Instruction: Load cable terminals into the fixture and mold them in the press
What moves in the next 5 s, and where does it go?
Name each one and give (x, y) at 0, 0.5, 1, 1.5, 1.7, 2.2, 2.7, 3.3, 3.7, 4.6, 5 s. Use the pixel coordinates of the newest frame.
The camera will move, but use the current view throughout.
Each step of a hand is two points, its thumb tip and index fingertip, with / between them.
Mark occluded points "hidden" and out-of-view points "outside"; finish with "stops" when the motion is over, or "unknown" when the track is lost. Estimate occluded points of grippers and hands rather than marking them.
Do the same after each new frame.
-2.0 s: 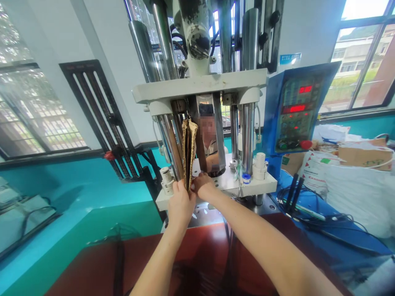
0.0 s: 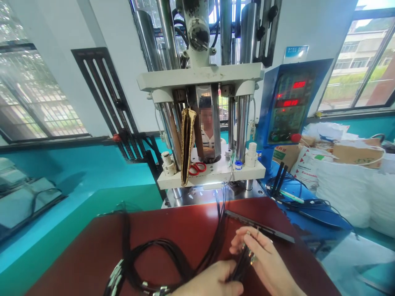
metal fixture bar: (259, 227) (259, 227) (259, 227) (259, 227) (255, 224) (262, 217) (257, 223) (256, 223) (254, 223) (251, 224) (249, 224)
black cable bunch with metal terminals: (241, 267) (245, 253) (239, 250) (226, 233) (227, 237) (236, 242) (242, 249) (243, 248) (240, 245) (236, 240) (236, 242)
left hand: (242, 289)/(240, 284) (252, 255)/(252, 254) (257, 239)/(256, 238) (243, 222)/(239, 229) (243, 223)/(241, 228) (252, 236)/(247, 240) (257, 251)/(258, 258) (254, 248)/(254, 250) (255, 248)/(249, 250) (252, 234)/(244, 240) (255, 239)/(245, 246)
right hand: (247, 234)/(240, 234) (258, 217)/(248, 210) (243, 221)/(235, 215) (280, 236)/(267, 226) (287, 248)/(276, 244) (272, 246)/(269, 251) (262, 237)/(254, 236) (261, 241)/(254, 235) (261, 241)/(255, 230) (260, 243)/(255, 230) (258, 245)/(252, 231)

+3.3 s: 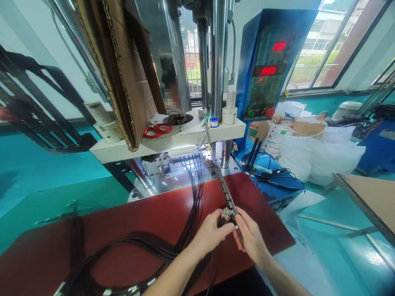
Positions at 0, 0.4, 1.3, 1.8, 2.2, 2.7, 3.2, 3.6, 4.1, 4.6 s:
metal fixture bar: (231, 206) (229, 206) (226, 207) (224, 207) (230, 206) (228, 204) (228, 203) (226, 204) (228, 204) (222, 205)
black cable bunch with metal terminals: (219, 229) (215, 227) (211, 223) (211, 226) (209, 227) (211, 224) (212, 226) (211, 226) (209, 227) (207, 228)
left hand: (230, 223)/(229, 224) (231, 223)/(225, 226) (227, 211)/(221, 218) (230, 216)/(222, 223) (221, 209)/(216, 213) (225, 209)/(221, 216) (224, 213)/(222, 220) (227, 211)/(222, 221) (222, 206)/(217, 212) (220, 203)/(215, 209)

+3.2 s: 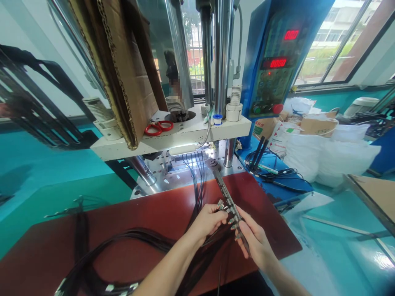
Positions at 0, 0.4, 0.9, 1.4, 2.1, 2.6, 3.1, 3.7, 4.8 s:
black cable bunch with metal terminals: (214, 228) (213, 228) (211, 228) (208, 230) (203, 230) (206, 232) (205, 231) (204, 231) (202, 230)
left hand: (227, 214)/(224, 222) (230, 213)/(225, 223) (224, 207)/(219, 213) (223, 204)/(218, 210) (219, 200)/(211, 205) (209, 194)/(208, 199) (212, 195)/(209, 205) (202, 187)/(197, 189) (209, 194)/(203, 198)

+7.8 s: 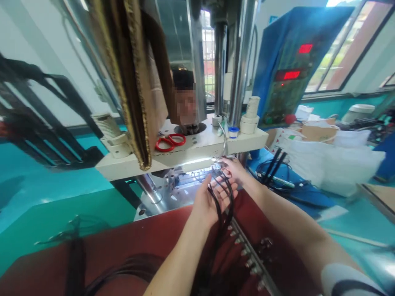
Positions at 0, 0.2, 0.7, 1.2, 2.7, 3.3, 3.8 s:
metal fixture bar: (250, 251) (250, 251) (250, 251) (250, 251) (255, 256) (250, 245) (252, 242)
metal fixture bar: (201, 173) (208, 176) (240, 176) (257, 204) (260, 208) stops
black cable bunch with metal terminals: (225, 267) (225, 267) (225, 267) hidden (219, 269) (221, 277) (223, 276)
black cable bunch with molded ends: (222, 206) (230, 216) (249, 283) (228, 263) (86, 230) stops
left hand: (213, 176)/(224, 178) (230, 190)/(234, 196) (272, 290)/outside (247, 275)/(259, 289) (141, 209)/(138, 212) (220, 248)/(217, 251) (219, 247)/(216, 251)
right hand: (222, 158)/(220, 162) (229, 167)/(227, 169) (267, 177)/(265, 179) (280, 217)/(276, 212) outside/(262, 267) (276, 288)/(261, 260) (281, 291)/(264, 258)

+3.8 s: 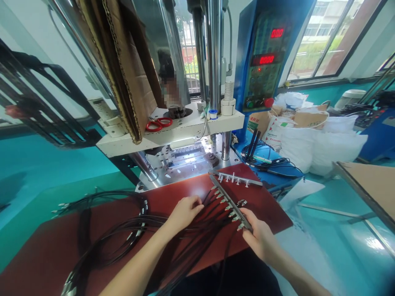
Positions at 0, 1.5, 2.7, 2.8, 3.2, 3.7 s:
metal fixture bar: (230, 202) (227, 183) (224, 187) (224, 187) (223, 190) (224, 191)
black cable bunch with metal terminals: (204, 222) (202, 211) stops
left hand: (202, 205)/(200, 209) (198, 187)/(197, 186) (218, 227)/(221, 234) (220, 226)/(222, 234) (228, 219)/(229, 224) (228, 217)/(228, 224)
right hand: (246, 229)/(237, 211) (242, 205)/(232, 189) (240, 201)/(233, 198) (239, 202)/(233, 197) (239, 205)/(232, 200) (238, 206)/(231, 201)

